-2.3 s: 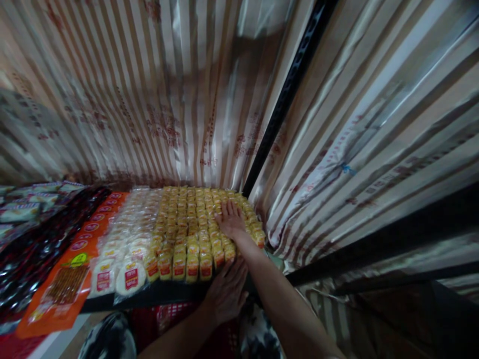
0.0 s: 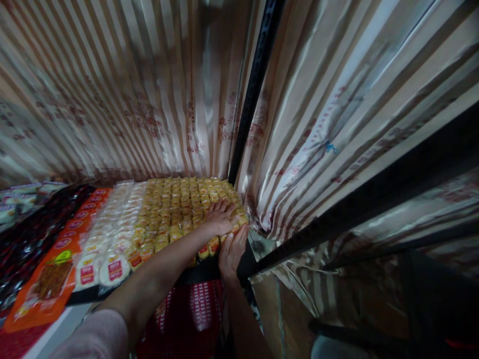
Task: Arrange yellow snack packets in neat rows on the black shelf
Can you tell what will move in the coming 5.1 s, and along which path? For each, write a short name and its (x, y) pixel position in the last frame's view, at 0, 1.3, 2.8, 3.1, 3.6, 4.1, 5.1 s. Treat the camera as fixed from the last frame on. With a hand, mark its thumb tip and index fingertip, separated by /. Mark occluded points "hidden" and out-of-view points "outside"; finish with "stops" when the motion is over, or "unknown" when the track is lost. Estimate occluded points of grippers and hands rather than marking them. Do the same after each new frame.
bunch of yellow snack packets: (189, 215) (188, 212) (189, 214) (189, 218) (186, 217) (180, 220) (180, 216)
left hand: (239, 216)/(235, 204) (243, 213)/(239, 201) (234, 216)/(237, 210) (212, 267)/(222, 263) (194, 289)/(206, 284) (170, 291)/(179, 271) (162, 285)/(173, 264)
right hand: (232, 236)/(245, 226) (231, 235)/(242, 225) (231, 237)/(244, 224) (232, 237)/(242, 225) (234, 239)/(242, 226) (185, 274)/(185, 253) (144, 231)/(150, 216)

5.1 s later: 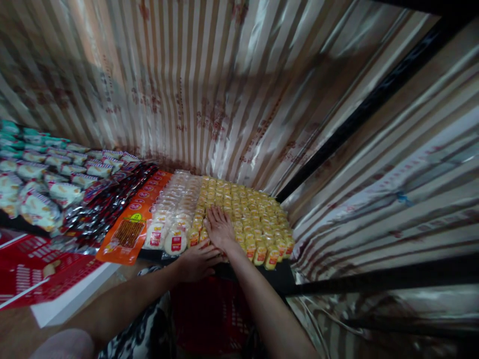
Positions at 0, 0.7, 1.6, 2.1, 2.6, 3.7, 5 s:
right hand: (206, 221)/(209, 210) (204, 208)/(210, 199) (208, 199)/(218, 193) (211, 196)/(220, 190) (211, 193)/(221, 188) (268, 231)/(260, 219) (229, 224)/(227, 224)

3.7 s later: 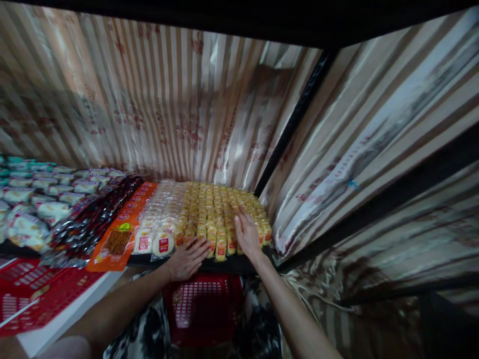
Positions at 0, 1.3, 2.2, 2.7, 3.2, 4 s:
left hand: (199, 264)/(211, 252) (209, 262)/(216, 246) stops
right hand: (237, 218)/(232, 210) (209, 220)/(208, 220) (211, 223)/(211, 227) (210, 224)/(209, 221) (208, 216)/(209, 214) (214, 212)/(213, 209)

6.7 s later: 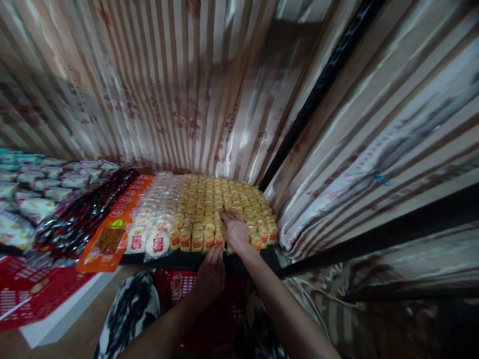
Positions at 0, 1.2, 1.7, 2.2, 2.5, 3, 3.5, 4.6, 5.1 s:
left hand: (221, 264)/(225, 248) (221, 264)/(225, 247) (221, 265)/(225, 248) (222, 263)/(225, 248) (222, 263)/(225, 249) (222, 261)/(226, 247) (223, 264)/(226, 250) (234, 272)/(236, 255) (231, 267)/(235, 252)
right hand: (227, 223)/(220, 213) (224, 207)/(220, 199) (223, 199)/(220, 194) (221, 193)/(219, 192) (221, 189)/(219, 190) (220, 187)/(218, 186) (241, 229)/(234, 223) (235, 253)/(228, 237) (240, 235)/(231, 223)

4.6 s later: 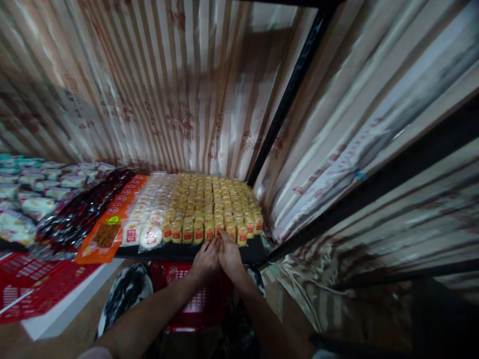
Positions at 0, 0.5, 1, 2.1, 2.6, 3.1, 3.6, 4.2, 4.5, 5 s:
left hand: (223, 260)/(225, 245) (221, 256)/(224, 242) (220, 253)/(224, 241) stops
right hand: (223, 243)/(217, 229) (227, 226)/(219, 215) (225, 214)/(220, 207) (227, 204)/(223, 201) (226, 203)/(221, 199) (224, 200)/(221, 198) (223, 199)/(221, 198) (223, 197)/(221, 197) (221, 197)/(220, 196) (223, 192)/(220, 189)

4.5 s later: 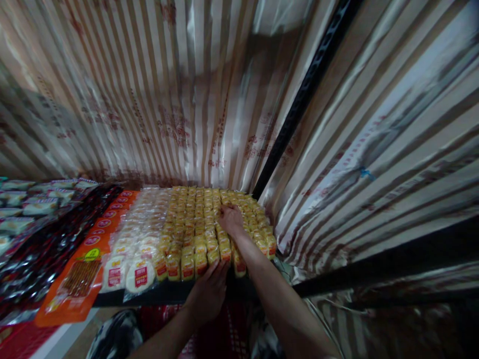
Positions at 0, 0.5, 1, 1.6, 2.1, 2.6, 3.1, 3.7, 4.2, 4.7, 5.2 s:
left hand: (226, 289)/(227, 275) (226, 289)/(227, 277) (226, 289)/(227, 276) (228, 290)/(226, 279) (228, 291)/(226, 281) (228, 289)/(227, 278) (228, 287)/(227, 277) (226, 289)/(227, 276) (225, 293)/(227, 279) (241, 302)/(245, 284) (242, 293)/(244, 277)
right hand: (222, 215)/(220, 213) (224, 209)/(221, 204) (223, 209)/(218, 201) (223, 205)/(219, 199) (223, 202)/(218, 198) (219, 197)/(218, 195) (218, 195)/(217, 192) (235, 204)/(230, 193) (245, 291)/(234, 270) (249, 284)/(237, 264) (250, 265)/(238, 249)

